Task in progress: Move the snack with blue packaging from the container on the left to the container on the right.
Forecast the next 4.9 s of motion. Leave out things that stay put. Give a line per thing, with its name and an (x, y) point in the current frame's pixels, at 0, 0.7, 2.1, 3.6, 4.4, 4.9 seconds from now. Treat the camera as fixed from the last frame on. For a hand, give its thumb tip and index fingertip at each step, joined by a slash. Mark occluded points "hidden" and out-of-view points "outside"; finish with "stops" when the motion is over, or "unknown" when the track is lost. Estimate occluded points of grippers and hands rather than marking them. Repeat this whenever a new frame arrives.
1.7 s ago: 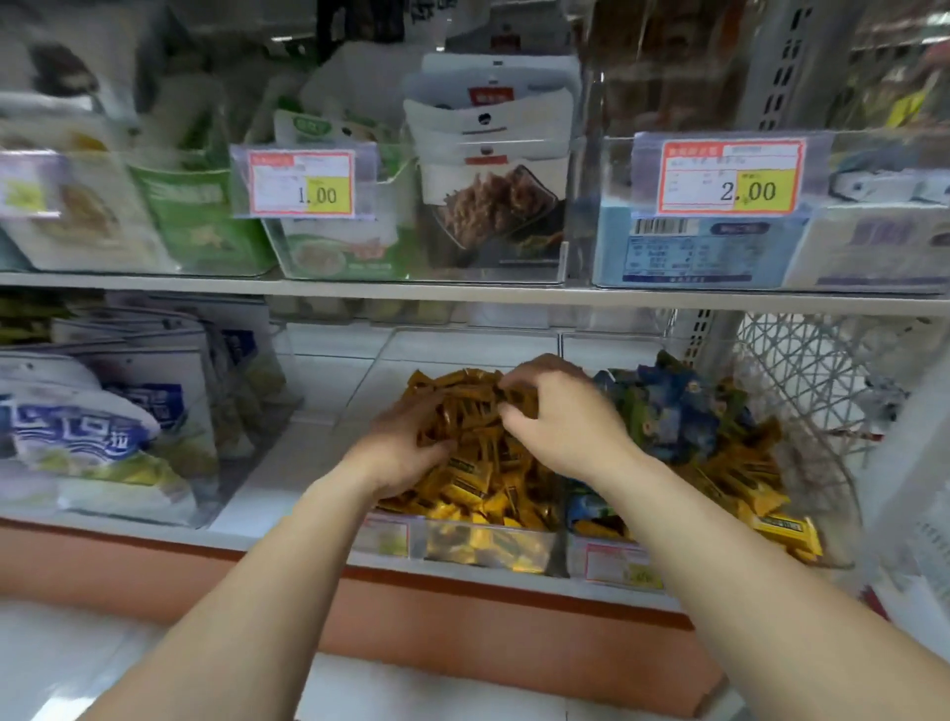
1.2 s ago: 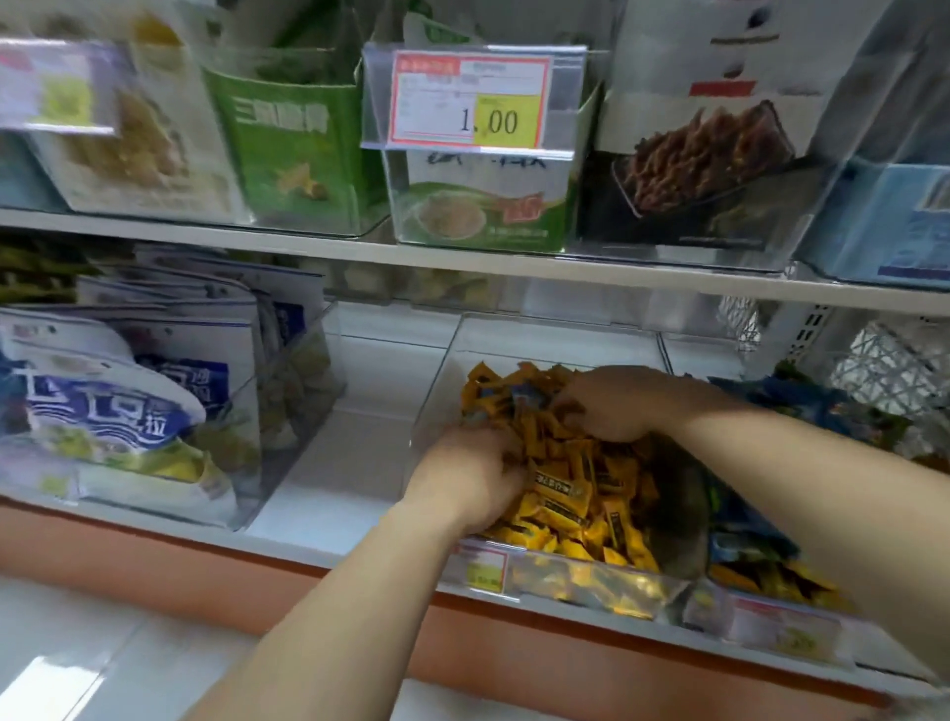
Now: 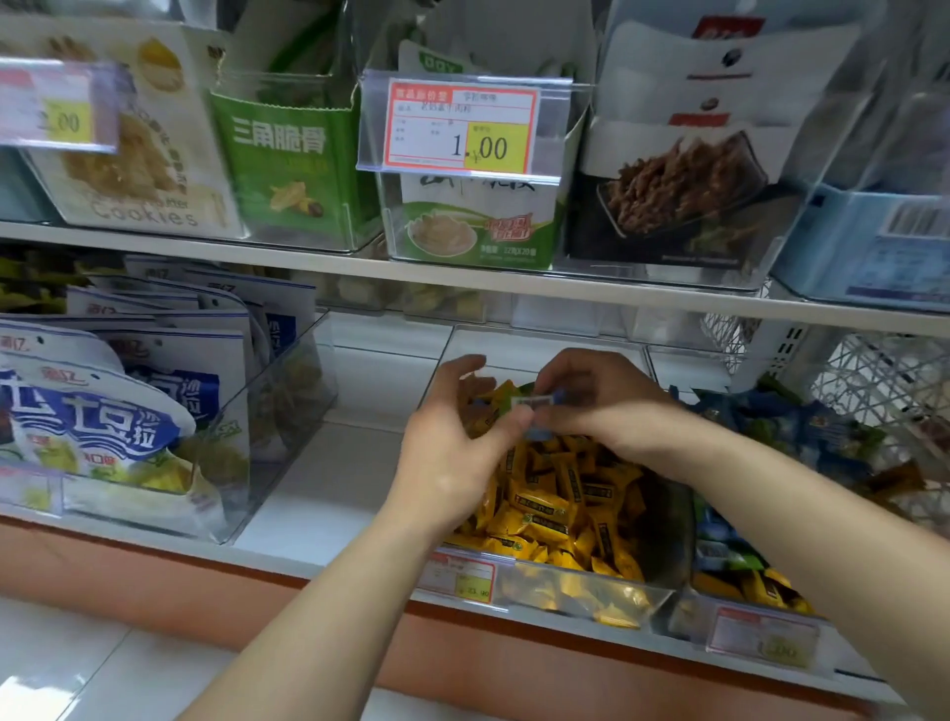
blue and green snack packet: (527, 406) (384, 413) (624, 426) hidden hidden hidden
blue and green snack packet: (476, 404) (474, 404) (664, 460) hidden hidden hidden
blue and green snack packet: hidden hidden hidden hidden (487, 429) (505, 412)
left hand: (522, 406)/(490, 368) (388, 402)/(387, 402) (627, 413)/(636, 405) (413, 438)/(417, 400) (426, 429)/(426, 402) (426, 430)/(417, 394)
right hand: (524, 423)/(533, 399) (473, 392)/(465, 386) (679, 450)/(669, 424) (505, 426)/(506, 409) (487, 426)/(467, 416) (505, 416)/(501, 403)

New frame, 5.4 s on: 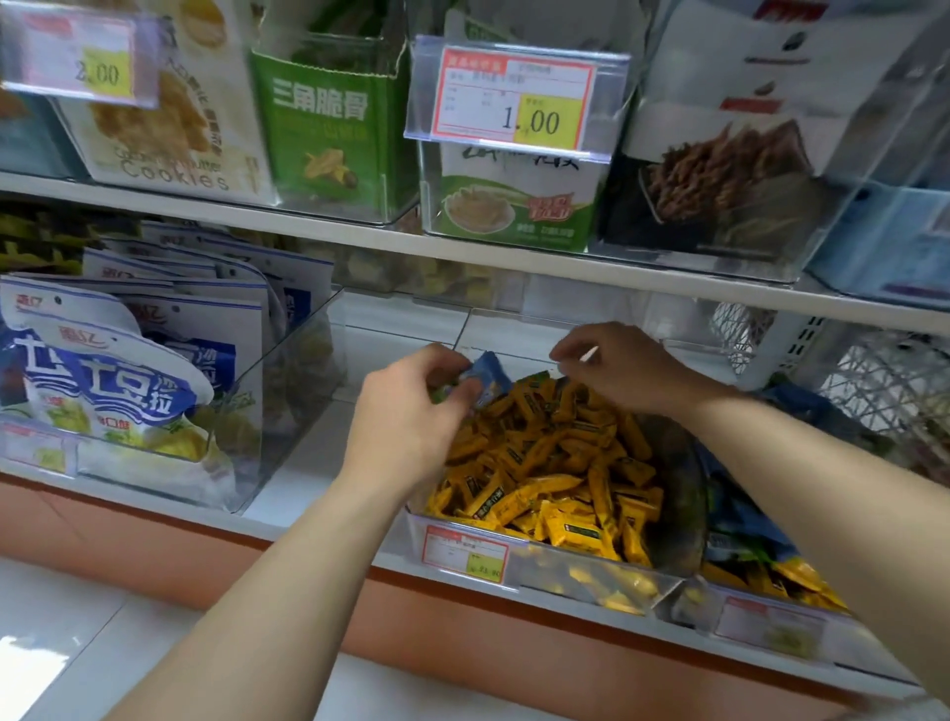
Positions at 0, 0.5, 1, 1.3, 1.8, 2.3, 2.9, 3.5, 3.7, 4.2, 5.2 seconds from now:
blue and green snack packet: (478, 381) (464, 391) (464, 389) (464, 391) (462, 392) (460, 396) (536, 400) (627, 428) (627, 424) (685, 449) hidden
blue and green snack packet: hidden (554, 379) (540, 383) (535, 389) (529, 388) (534, 391) (610, 421) (685, 428) (703, 425) (754, 446) (833, 411)
left hand: (476, 376)/(471, 365) (464, 388)/(458, 384) (465, 384)/(457, 378) (464, 389)/(458, 381) (461, 392)/(453, 384) (460, 395)/(452, 386) (519, 391)/(535, 364) (665, 432)/(625, 422) (661, 434)/(622, 426) (695, 422)/(693, 435) (658, 421)/(640, 400)
right hand: (556, 361)/(547, 360) (546, 411)/(551, 404) (543, 394)/(545, 364) (523, 393)/(538, 379) (521, 410)/(521, 373) (515, 411)/(529, 395) (605, 379)/(587, 387) (676, 406)/(662, 404) (680, 428)/(681, 405) (721, 430)/(721, 419) (780, 418)/(825, 361)

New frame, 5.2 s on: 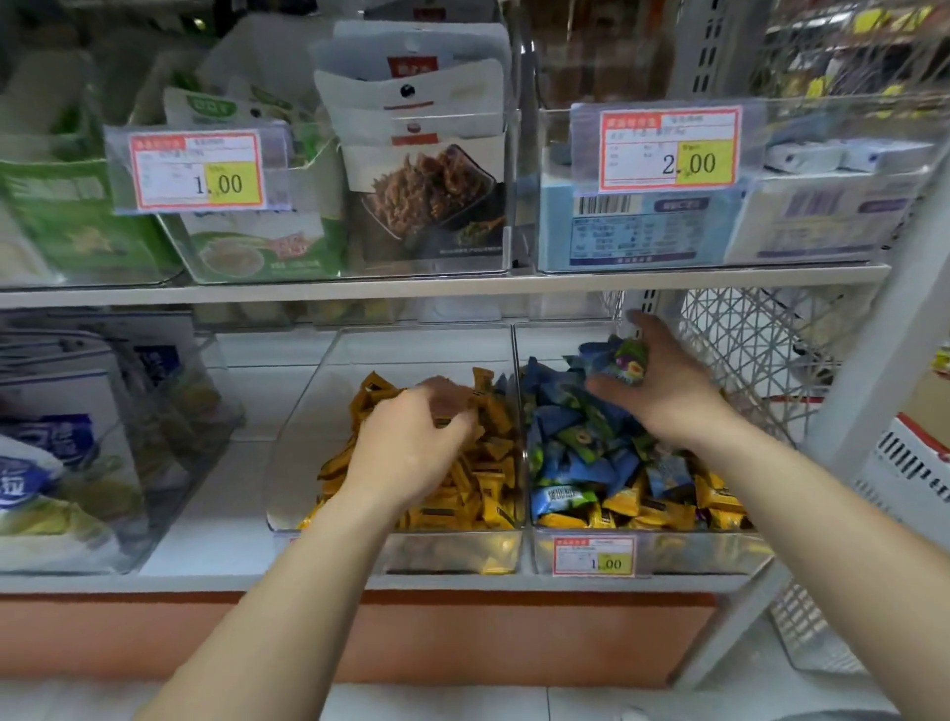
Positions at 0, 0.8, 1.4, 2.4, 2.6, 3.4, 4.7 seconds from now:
blue and green snack packet: (500, 385) (500, 385) (500, 385) (521, 367) (601, 358) hidden hidden
blue and green snack packet: hidden hidden hidden hidden hidden (375, 424) (328, 462)
left hand: (472, 402)/(465, 386) (415, 434)/(390, 420) (438, 415)/(432, 390) (487, 381)/(497, 359) (490, 389)/(497, 386) (386, 408)/(367, 398) (340, 451)/(335, 438)
right hand: (581, 377)/(618, 320) (500, 429)/(504, 359) (500, 430)/(504, 363) (519, 371)/(526, 381) (599, 357)/(593, 341) (460, 404)/(443, 369) (407, 500)/(394, 450)

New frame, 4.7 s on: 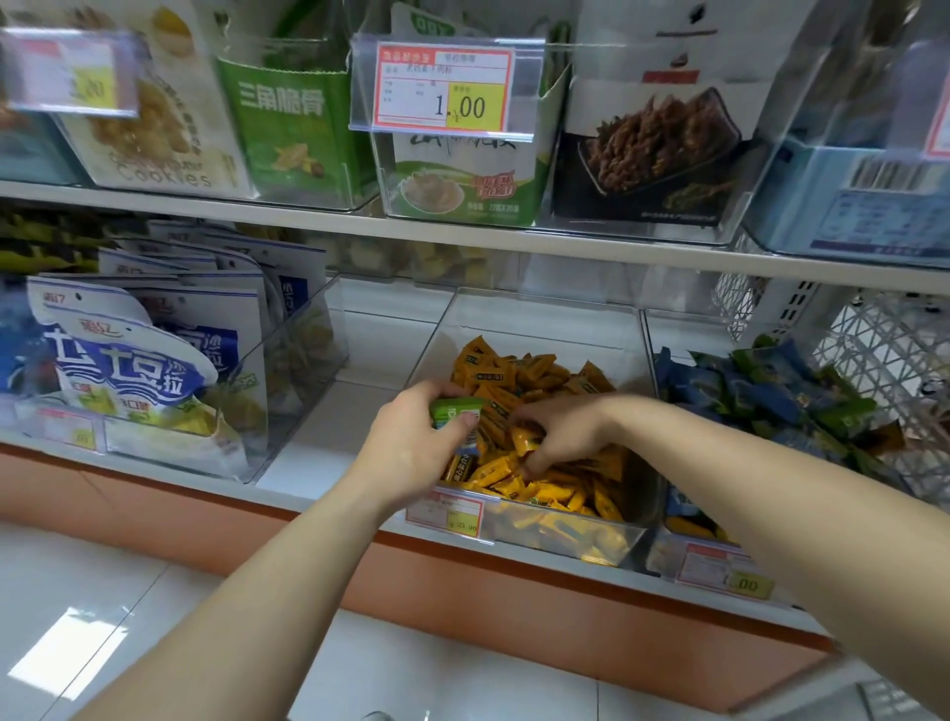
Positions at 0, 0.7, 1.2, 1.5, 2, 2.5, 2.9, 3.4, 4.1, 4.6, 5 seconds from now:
blue and green snack packet: (459, 418) (484, 423) (486, 408) (594, 442) (734, 433) hidden hidden hidden hidden hidden hidden
blue and green snack packet: hidden (527, 398) (524, 401) (647, 424) (865, 394) hidden hidden hidden hidden hidden hidden
blue and green snack packet: hidden hidden hidden hidden hidden hidden hidden (534, 354) (781, 379) hidden hidden
left hand: (472, 409)/(469, 395) (480, 383)/(490, 393) (532, 422)/(510, 392) (656, 480)/(629, 424) (751, 444)/(748, 389) (674, 415)/(664, 389) (518, 377)/(513, 365) (549, 364)/(541, 343) (619, 419)/(615, 409) (625, 445)/(627, 399) (538, 428)/(543, 404)
right hand: (517, 470)/(502, 418) (520, 402)/(512, 387) (541, 364)/(531, 353) (625, 427)/(625, 416) (838, 393)/(859, 379) (708, 388)/(702, 371) (638, 420)/(633, 363) (630, 421)/(636, 359) (762, 378)/(767, 373) (623, 428)/(631, 366) (634, 429)/(636, 360)

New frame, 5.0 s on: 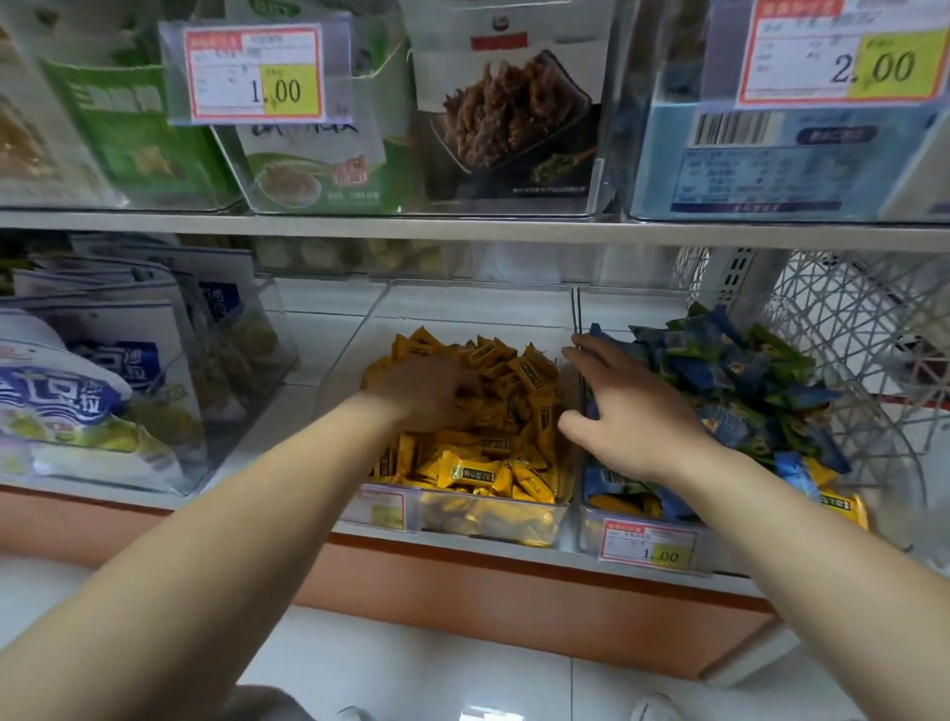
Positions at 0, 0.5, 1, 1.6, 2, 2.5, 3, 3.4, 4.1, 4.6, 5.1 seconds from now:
left hand: (475, 416)/(482, 391) (515, 422)/(497, 396) (532, 448)/(513, 385) (482, 387)/(495, 356) (497, 394)/(449, 388) (527, 406)/(462, 381) (463, 404)/(443, 383) (473, 420)/(414, 379) (496, 341)/(510, 366) (483, 347)/(495, 347) (558, 479)/(543, 391)

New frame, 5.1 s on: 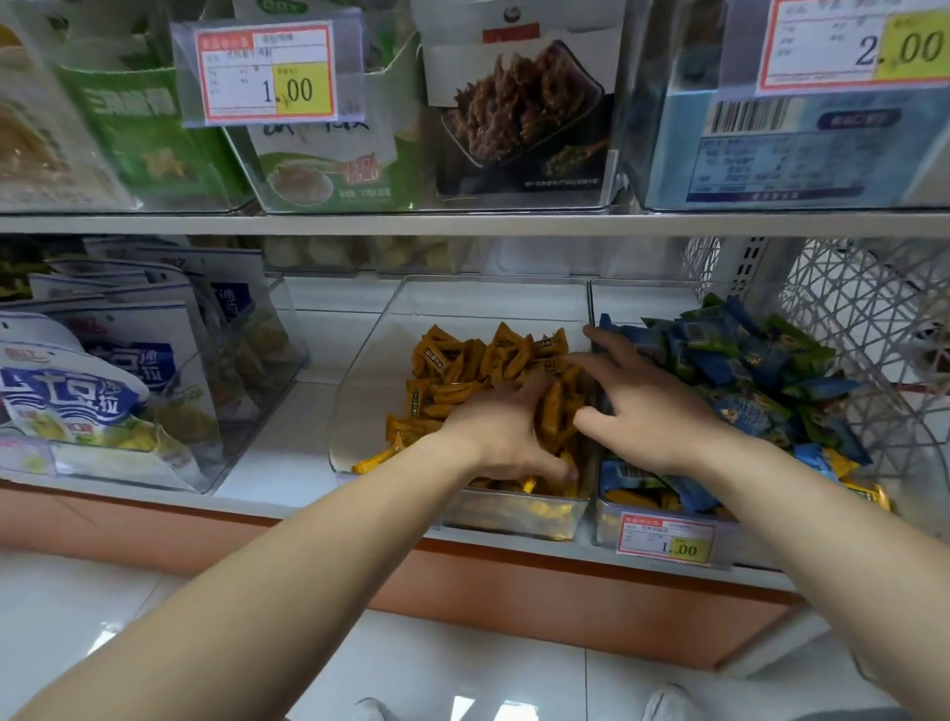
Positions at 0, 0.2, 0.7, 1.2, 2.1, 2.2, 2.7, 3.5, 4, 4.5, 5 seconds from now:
blue and green snack packet: hidden hidden hidden hidden (446, 356) (438, 359) (428, 367) (494, 365) (550, 363) hidden hidden
blue and green snack packet: hidden hidden hidden hidden (498, 400) (498, 400) (485, 391) (557, 397) (596, 374) (657, 317) hidden
left hand: (572, 472)/(555, 385) (545, 421)/(537, 359) (500, 366)/(497, 333) (499, 414)/(495, 370) (457, 377)/(452, 343) (450, 377)/(444, 348) (444, 383)/(431, 353) (481, 347)/(485, 354) (540, 357)/(547, 355) (501, 389)/(505, 380) (543, 449)/(540, 409)
right hand: (567, 407)/(560, 348) (570, 407)/(560, 349) (571, 407)/(560, 353) (569, 407)/(560, 354) (549, 386)/(544, 334) (528, 394)/(514, 344) (483, 402)/(480, 385) (546, 378)/(543, 389) (593, 355)/(583, 341) (637, 322)/(658, 303) (561, 389)/(566, 334)

